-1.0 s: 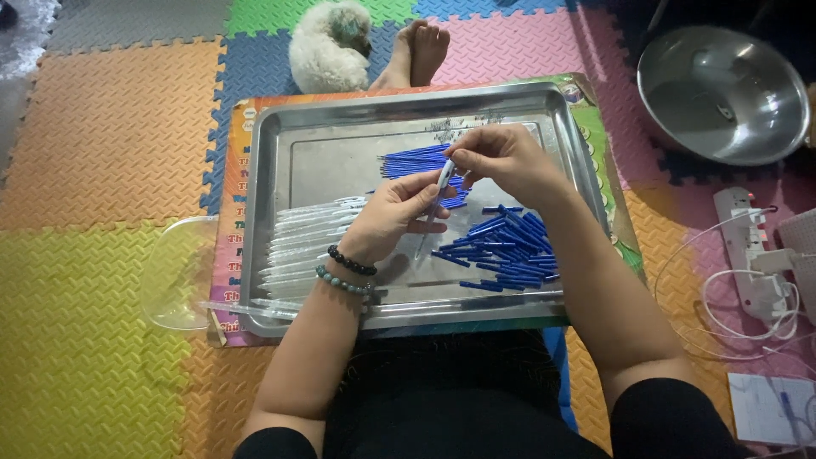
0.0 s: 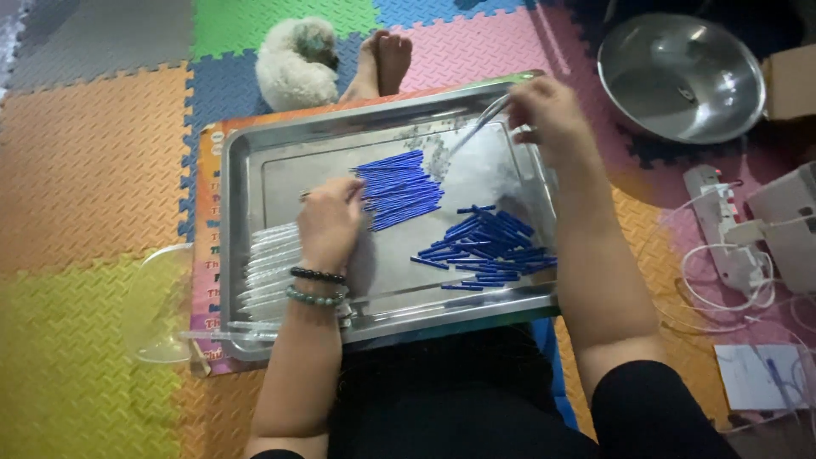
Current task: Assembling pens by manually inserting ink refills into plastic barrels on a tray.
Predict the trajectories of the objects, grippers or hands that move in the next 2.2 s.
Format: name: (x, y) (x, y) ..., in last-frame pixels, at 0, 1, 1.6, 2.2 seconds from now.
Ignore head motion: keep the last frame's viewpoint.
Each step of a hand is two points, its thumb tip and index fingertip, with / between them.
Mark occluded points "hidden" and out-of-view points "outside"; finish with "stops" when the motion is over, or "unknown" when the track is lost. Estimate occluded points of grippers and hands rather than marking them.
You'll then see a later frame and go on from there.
left hand: (357, 195)/(362, 186) (349, 158)/(347, 147) (360, 174)/(364, 156) (359, 175)/(363, 158)
right hand: (515, 93)/(515, 98) (429, 183)/(429, 179) (405, 173)/(408, 168) (416, 162)/(417, 155)

